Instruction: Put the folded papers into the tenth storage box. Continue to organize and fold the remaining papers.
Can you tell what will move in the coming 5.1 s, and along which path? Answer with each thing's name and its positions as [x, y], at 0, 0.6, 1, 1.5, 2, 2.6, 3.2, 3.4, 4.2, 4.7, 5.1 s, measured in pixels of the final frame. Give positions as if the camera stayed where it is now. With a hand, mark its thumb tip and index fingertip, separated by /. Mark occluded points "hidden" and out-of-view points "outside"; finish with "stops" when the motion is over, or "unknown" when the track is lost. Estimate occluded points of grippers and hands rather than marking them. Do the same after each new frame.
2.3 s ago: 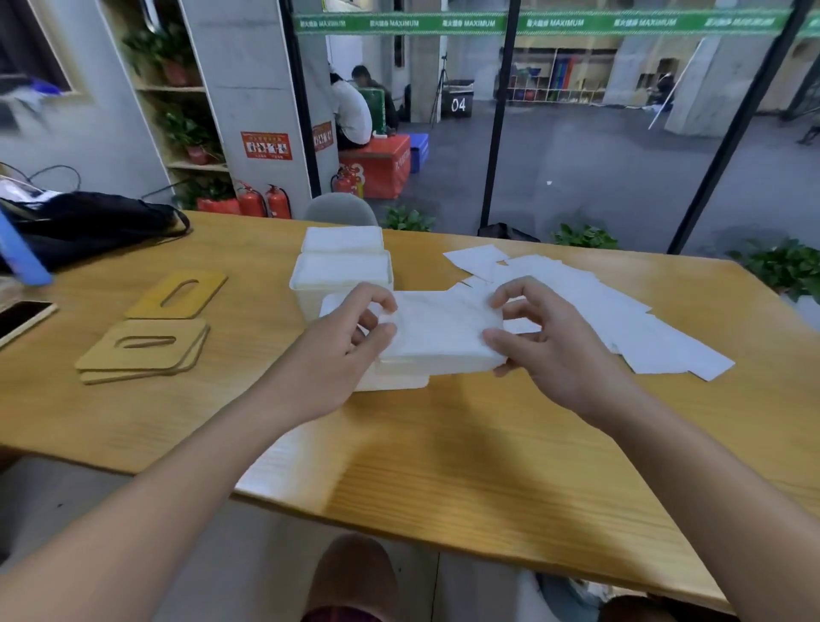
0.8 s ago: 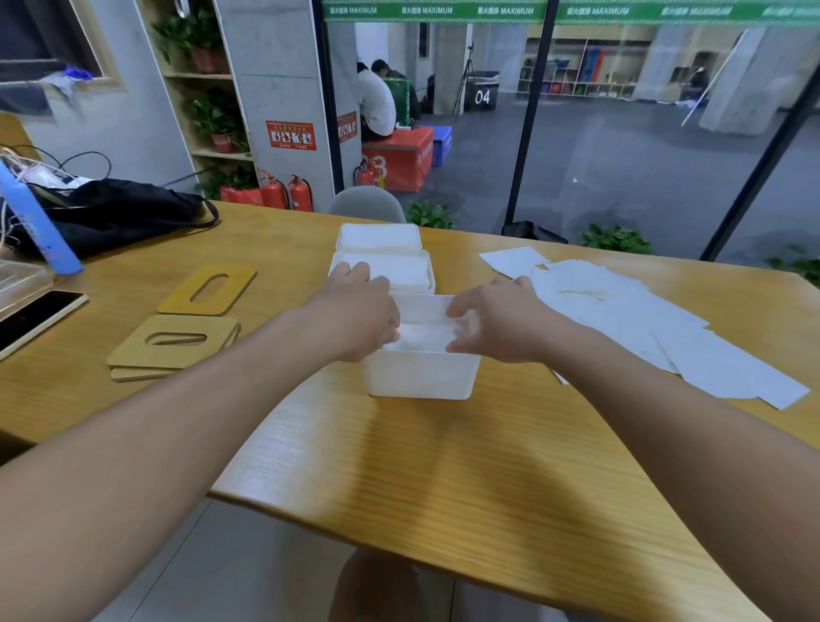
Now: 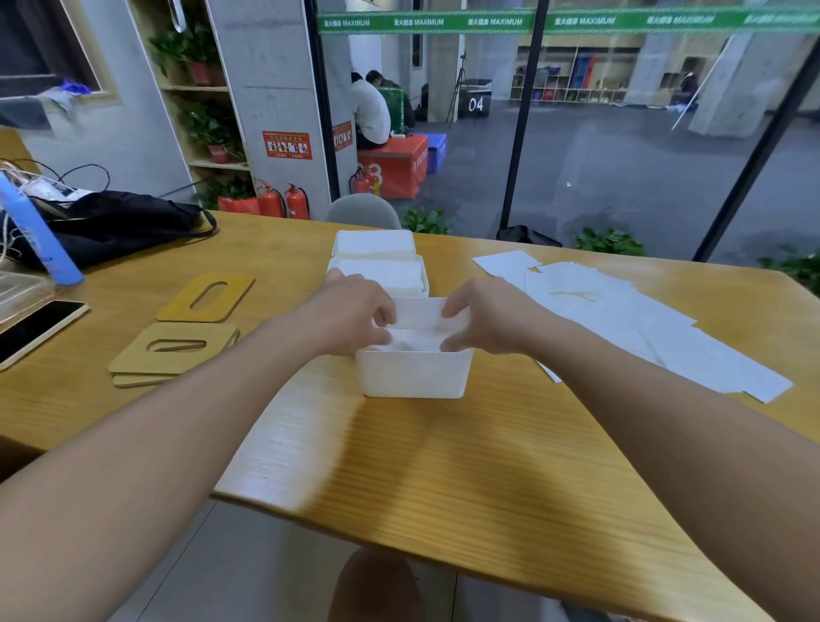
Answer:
white paper napkin: hidden hidden hidden hidden [579, 353] [592, 352] [591, 377] [610, 380] [608, 419] stops
white paper napkin: hidden hidden hidden hidden hidden hidden [715, 338] [715, 338] [715, 338] [720, 341] [656, 375]
left hand: [395, 331]/[393, 321] [409, 326]/[398, 319] [540, 324]/[555, 305] [596, 383]/[595, 372] [588, 383]/[590, 370] [589, 375]/[592, 366] [579, 352]/[560, 313] [586, 363]/[586, 324] [591, 394]/[592, 396] [602, 391]/[604, 380] [601, 366]/[608, 368]
right hand: [442, 345]/[447, 312] [444, 338]/[447, 308] [542, 337]/[542, 316] [640, 387]/[641, 374] [601, 352]/[608, 360] [615, 351]/[619, 355] [606, 413]/[620, 417] [614, 370]/[619, 350] [664, 373]/[674, 365] [694, 369]/[691, 375] [650, 384]/[650, 384]

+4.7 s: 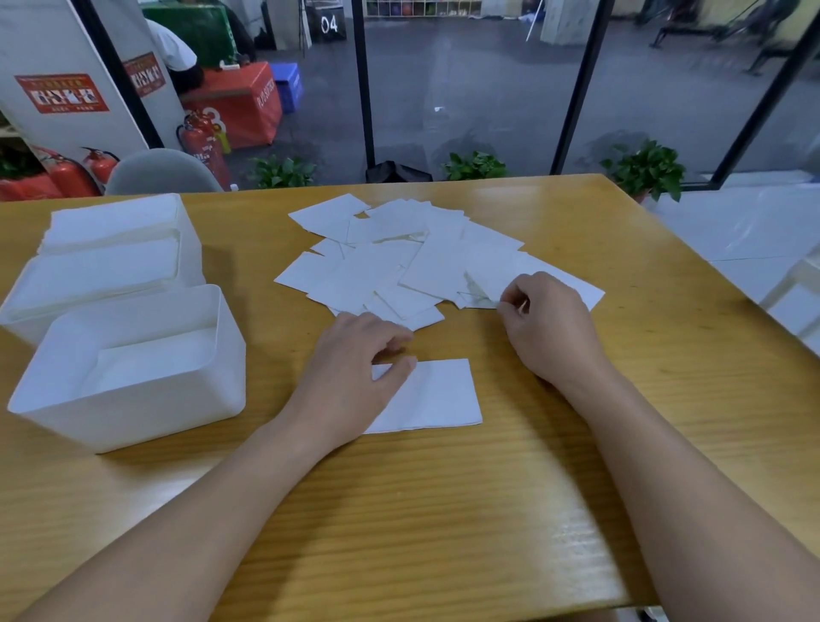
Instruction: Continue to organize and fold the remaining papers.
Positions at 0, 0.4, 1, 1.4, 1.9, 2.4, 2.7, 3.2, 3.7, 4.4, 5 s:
white paper napkin: [507, 278] [421, 346] [402, 394] [402, 397] [392, 396] stops
white paper napkin: hidden hidden hidden hidden hidden hidden hidden [365, 283] [366, 283] [417, 320] [408, 371]
left hand: [412, 358]/[415, 343] [400, 331]/[410, 331] [388, 361]/[392, 344] [386, 365]/[390, 352] [362, 321]/[368, 324] [358, 311]/[364, 314] [356, 308]/[348, 336] [376, 304]/[375, 322] [370, 312]/[366, 307] [378, 335]/[398, 329] [368, 333]/[375, 334]
right hand: [509, 304]/[507, 312] [449, 343]/[451, 342] [450, 366]/[445, 347] [449, 369]/[448, 357] [430, 368]/[434, 363] [431, 366]/[434, 361] [432, 365]/[435, 360] [434, 366]/[436, 360] [433, 365]/[436, 360] [443, 340]/[436, 300] [450, 321]/[445, 325]

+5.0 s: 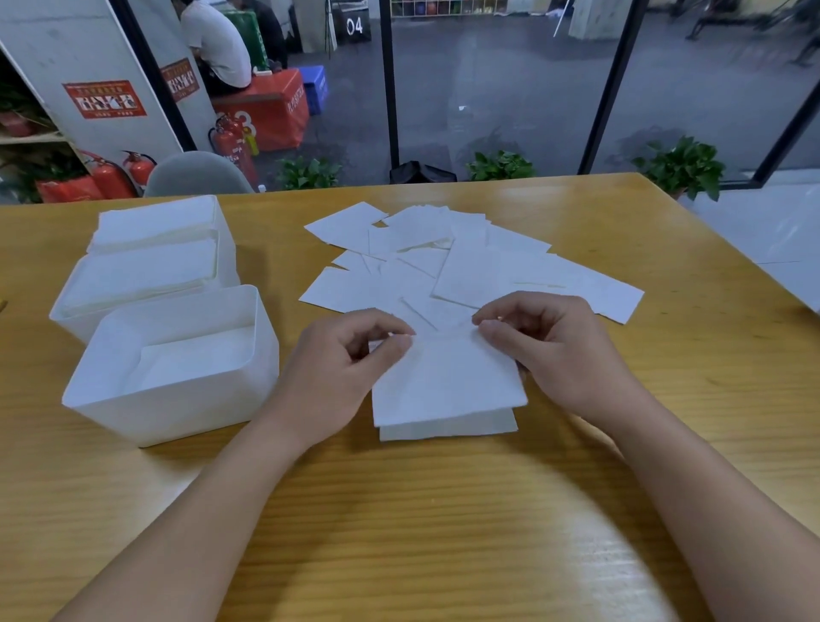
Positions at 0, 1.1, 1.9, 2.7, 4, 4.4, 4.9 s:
white paper napkin: [447, 376] [445, 415] [445, 415] hidden hidden hidden hidden
white paper napkin: hidden [404, 332] [440, 373] [445, 407] [445, 424] [445, 424] hidden
white paper napkin: hidden hidden hidden [352, 296] [438, 352] [448, 379] [442, 410]
left hand: [404, 336]/[410, 337] [406, 337]/[409, 348] [416, 332]/[420, 304] [404, 370]/[413, 363] [418, 343]/[425, 343] [399, 335]/[407, 330] [397, 357]/[395, 346]
right hand: [487, 325]/[482, 329] [472, 364]/[477, 364] [473, 341]/[463, 335] [472, 377]/[482, 372] [457, 365]/[466, 352] [485, 341]/[481, 329] [478, 376]/[481, 365]

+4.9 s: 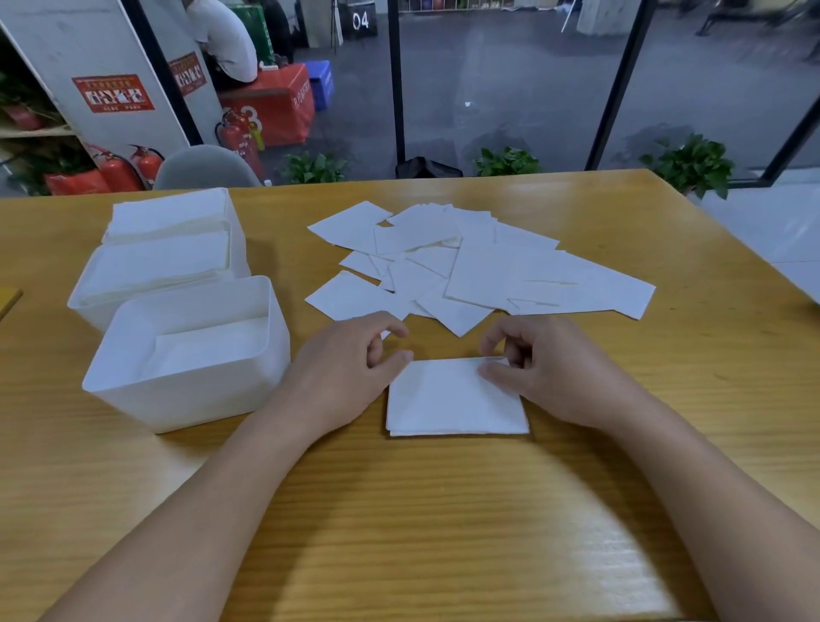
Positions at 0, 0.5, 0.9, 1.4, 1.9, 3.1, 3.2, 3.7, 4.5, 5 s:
white paper napkin: [355, 299] [368, 303] [419, 308] [459, 338] [460, 369] [452, 398] stops
white paper napkin: hidden hidden hidden hidden hidden hidden [412, 309] [399, 323] [428, 314] [463, 389]
white paper napkin: hidden hidden [482, 270] [482, 270] [482, 270] [461, 293] [459, 296] [444, 311] stops
left hand: [407, 349]/[405, 338] [380, 329]/[382, 331] [417, 330]/[422, 332] [432, 330]/[431, 293] [416, 330]/[432, 321] [412, 312]/[428, 296] [411, 309]/[428, 315] [390, 310]/[388, 302] [415, 315]/[380, 244] [416, 351]/[426, 320]
right hand: [487, 368]/[490, 358] [481, 362]/[489, 366] [475, 329]/[469, 300] [487, 336]/[485, 324] [488, 340]/[482, 322] [450, 373]/[437, 343] [447, 378]/[431, 352] [448, 381]/[438, 350] [469, 327]/[486, 268] [490, 340]/[486, 332]

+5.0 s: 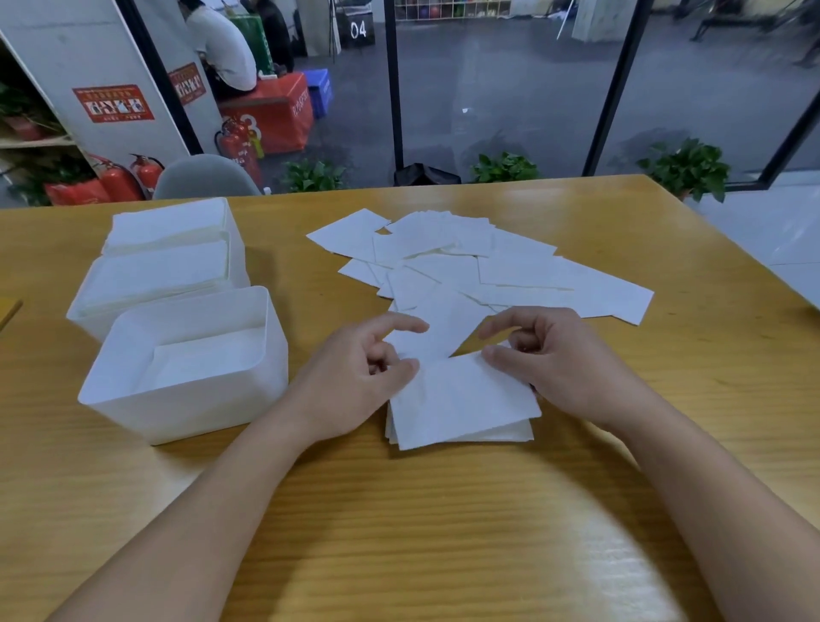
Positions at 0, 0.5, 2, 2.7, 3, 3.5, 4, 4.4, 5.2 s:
white paper napkin: [463, 398] [458, 404] [462, 429] hidden hidden hidden hidden hidden hidden
white paper napkin: [441, 323] [441, 323] [446, 367] [455, 410] [463, 413] stops
white paper napkin: hidden hidden hidden hidden hidden hidden hidden [471, 351] [450, 348]
loose pile of white napkins: [469, 268] [469, 268] [469, 268] [469, 268] [469, 268] [469, 268] [487, 301] stops
left hand: [415, 359]/[425, 328] [410, 357]/[414, 347] [426, 360]/[430, 302] [412, 373]/[424, 349] [410, 372]/[415, 363] [420, 373]/[425, 375] [417, 339]/[421, 328] [407, 327]/[408, 350] [403, 337]/[409, 343]
right hand: [489, 347]/[485, 340] [493, 373]/[488, 364] [483, 330]/[481, 284] [482, 377]/[475, 364] [479, 367]/[483, 362] [495, 348]/[505, 325] [514, 327]/[541, 370] [502, 347]/[538, 367] [477, 351]/[475, 335]

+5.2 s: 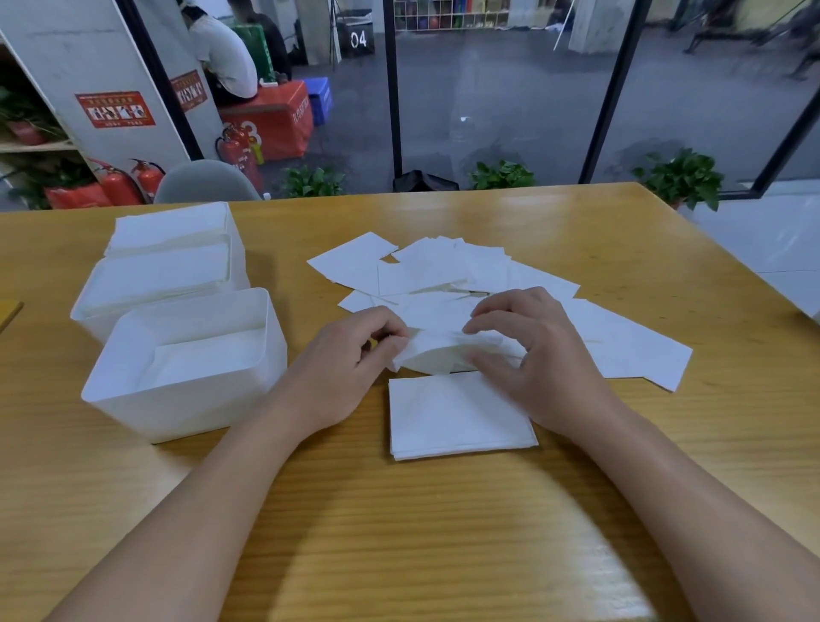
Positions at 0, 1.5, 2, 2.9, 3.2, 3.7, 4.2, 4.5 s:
white paper napkin: [446, 349] [459, 407] [461, 412] stops
left hand: [400, 338]/[406, 344] [418, 360]/[421, 351] [419, 362]/[416, 351] [426, 371]/[423, 359] [444, 401]/[453, 384] [414, 333]/[405, 307] [408, 318]/[407, 313] [415, 312]/[415, 307]
right hand: [472, 352]/[470, 336] [505, 369]/[489, 354] [503, 377]/[491, 360] [470, 363]/[482, 337] [474, 356]/[487, 336] [479, 345]/[484, 349] [484, 319]/[489, 305] [486, 327]/[483, 329]

